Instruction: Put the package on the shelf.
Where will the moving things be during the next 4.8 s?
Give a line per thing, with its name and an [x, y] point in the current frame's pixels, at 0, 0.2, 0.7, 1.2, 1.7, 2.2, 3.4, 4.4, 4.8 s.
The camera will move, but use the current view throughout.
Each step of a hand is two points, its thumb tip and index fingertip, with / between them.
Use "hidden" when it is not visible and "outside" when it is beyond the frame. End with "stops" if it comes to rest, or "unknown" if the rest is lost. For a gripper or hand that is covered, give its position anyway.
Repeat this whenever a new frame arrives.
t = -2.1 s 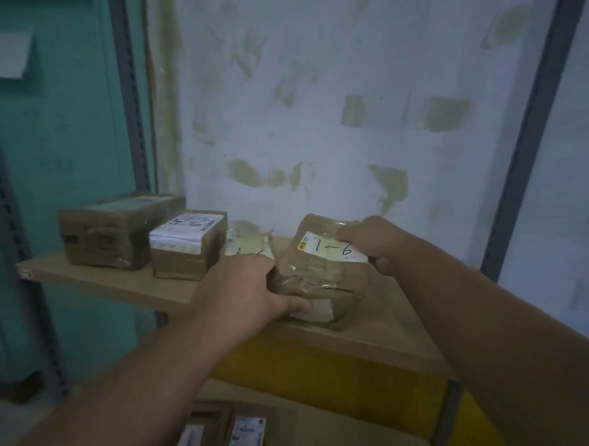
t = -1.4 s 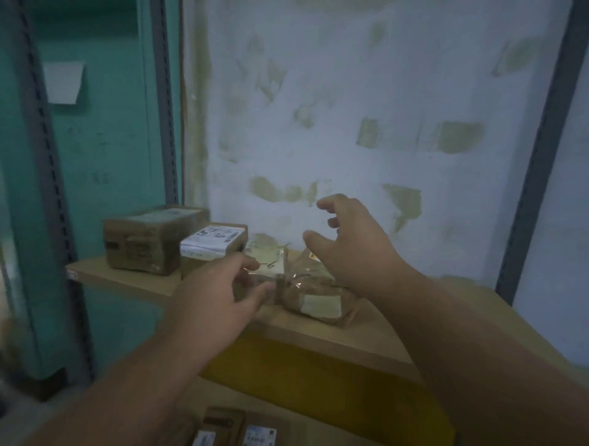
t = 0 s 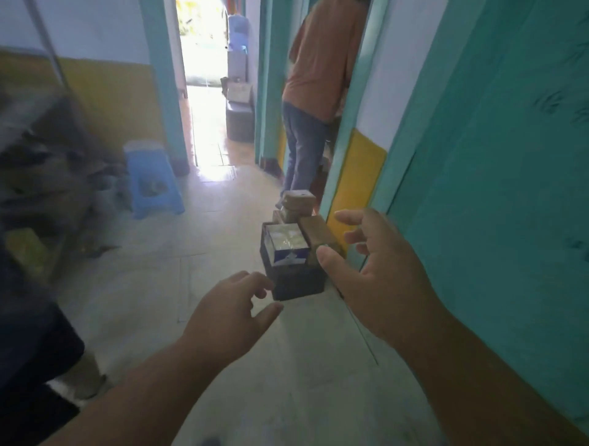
cardboard box with black-and-white 1-7 label: [298, 201] [298, 201] [298, 201] [298, 201] [298, 201] [298, 201] [295, 152] [321, 235] [280, 430]
left hand: [283, 305]/[276, 288] [270, 243]/[265, 235] [296, 181]/[297, 178] [286, 160]/[286, 160] [278, 168]/[276, 170] [285, 187]/[281, 188] [281, 149]/[287, 149] [318, 225]/[321, 233] [285, 382]/[306, 407]
right hand: [322, 244]/[332, 214] [293, 190]/[305, 171] [323, 149]/[332, 143] [303, 138]/[314, 136] [293, 153]/[302, 154] [297, 180]/[304, 180] [290, 142]/[306, 136] [315, 219]/[334, 224] [258, 437]/outside

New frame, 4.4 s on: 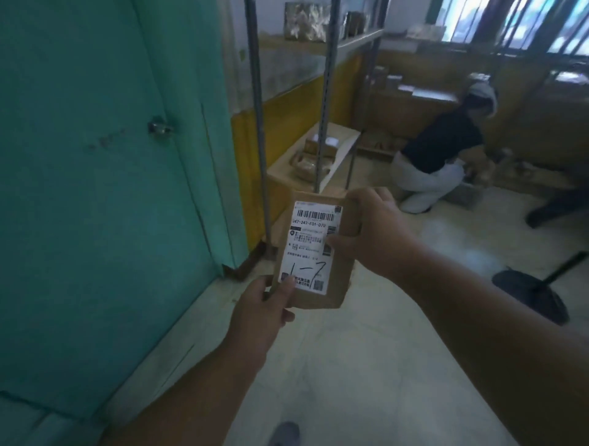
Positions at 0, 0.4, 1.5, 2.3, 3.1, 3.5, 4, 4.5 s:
cardboard box with black-and-white 1-7 label: [314, 249] [433, 190] [423, 108] [364, 104] [338, 124] [349, 107] hidden hidden
left hand: [290, 274]/[289, 274] [415, 209]/[403, 206] [417, 124]/[406, 124] [369, 111]/[360, 121] [346, 136]/[343, 141] [363, 129]/[359, 131] [434, 156]/[433, 158] [432, 200]/[433, 208]
right hand: [328, 237]/[342, 196] [450, 184]/[468, 159] [429, 107]/[435, 90] [363, 106]/[356, 96] [334, 129]/[320, 125] [357, 114]/[346, 113] [432, 120]/[423, 119] [428, 156]/[417, 156]

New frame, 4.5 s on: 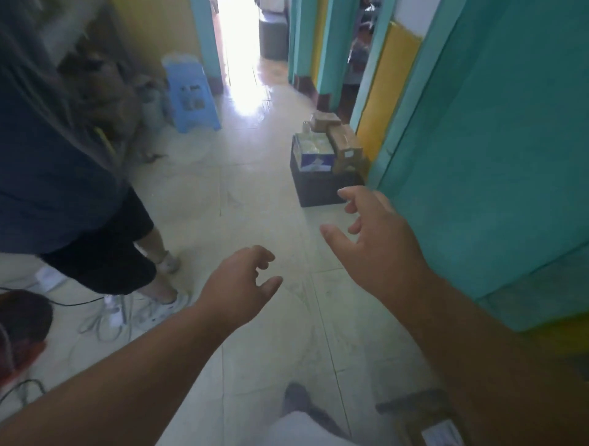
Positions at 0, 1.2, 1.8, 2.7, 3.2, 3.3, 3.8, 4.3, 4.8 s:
cardboard box with blue-cornered 1-7 label: [325, 121] [325, 121] [325, 121] [324, 121] [323, 67] [323, 57] [329, 44] [315, 60] [343, 116]
left hand: [280, 276]/[273, 256] [287, 65]/[288, 63] [305, 85]/[308, 87] [313, 115]/[314, 116] [309, 64]/[310, 67] [310, 53]/[316, 54] [320, 38]/[327, 40] [322, 56]/[334, 56] [336, 93]/[360, 114]
right hand: [325, 221]/[338, 187] [310, 26]/[320, 21] [323, 58]/[334, 58] [331, 115]/[338, 118] [336, 47]/[335, 64] [339, 38]/[335, 51] [328, 31]/[333, 28] [307, 33]/[308, 29] [340, 89]/[339, 100]

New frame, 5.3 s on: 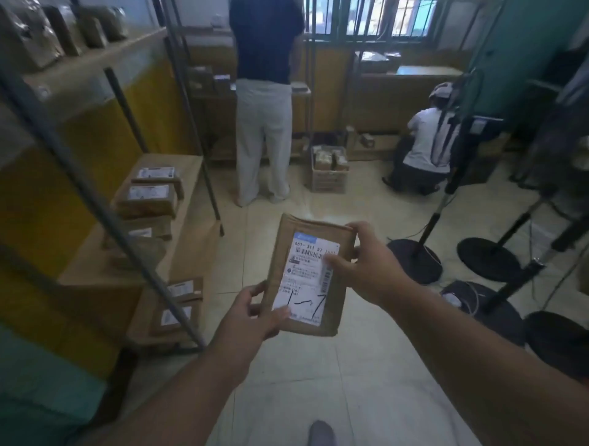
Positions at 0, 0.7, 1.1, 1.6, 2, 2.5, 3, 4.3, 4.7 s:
cardboard box with blue-cornered 1-7 label: [308, 275] [261, 130] [250, 114] [197, 104] [182, 120] [177, 142] [171, 143] hidden hidden
left hand: [291, 310]/[271, 285] [255, 160]/[245, 156] [247, 141]/[237, 139] [198, 124]/[188, 127] [189, 133]/[182, 143] [191, 155]/[184, 159] [185, 157]/[181, 167] [262, 260]/[263, 273] [371, 426]/outside
right hand: [326, 255]/[340, 231] [274, 139]/[282, 128] [253, 123]/[257, 114] [197, 112]/[197, 105] [173, 125]/[165, 121] [167, 149]/[155, 145] [175, 148]/[164, 149] [240, 214]/[219, 226] [368, 431]/outside

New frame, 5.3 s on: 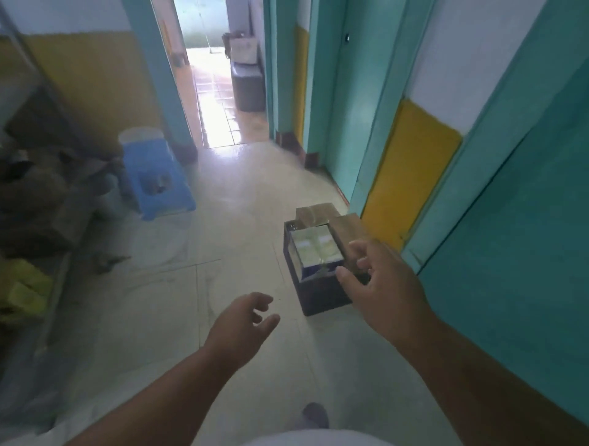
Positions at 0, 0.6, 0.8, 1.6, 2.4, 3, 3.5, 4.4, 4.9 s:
cream and blue printed carton marked 1-8: [316, 252] [316, 252] [316, 252] [316, 252] [318, 233] [346, 134] [354, 103] [336, 196] [379, 328]
left hand: [278, 314]/[273, 301] [290, 178]/[290, 176] [307, 172]/[306, 173] [291, 208]/[292, 208] [296, 212]/[300, 207] [322, 95]/[328, 108] [327, 64]/[337, 70] [323, 148]/[342, 129] [355, 243]/[378, 226]
right hand: [338, 265]/[348, 242] [328, 151]/[339, 145] [342, 155]/[353, 153] [319, 209]/[329, 213] [326, 226]/[340, 229] [337, 92]/[362, 100] [321, 72]/[370, 67] [341, 144]/[364, 142] [357, 341]/[375, 387]

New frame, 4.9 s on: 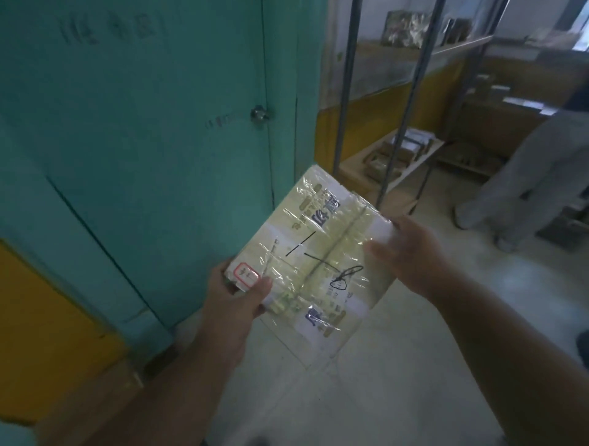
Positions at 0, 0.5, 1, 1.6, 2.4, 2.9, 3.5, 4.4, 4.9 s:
cream and blue printed carton marked 1-8: [313, 264] [416, 197] [503, 184] [514, 156] [491, 142] [466, 147] [454, 182] [389, 199] [400, 192]
left hand: [267, 279]/[247, 261] [377, 204]/[363, 180] [467, 197]/[451, 191] [481, 167]/[475, 165] [478, 150]/[464, 154] [461, 160]/[452, 165] [456, 196]/[450, 202] [390, 208]/[389, 213] [416, 208]/[408, 213]
right hand: [362, 243]/[377, 230] [458, 195]/[480, 198] [537, 170]/[558, 162] [535, 153]/[553, 153] [500, 135]/[504, 131] [466, 143]/[465, 139] [451, 179]/[444, 177] [389, 194]/[383, 190] [410, 200]/[403, 197]

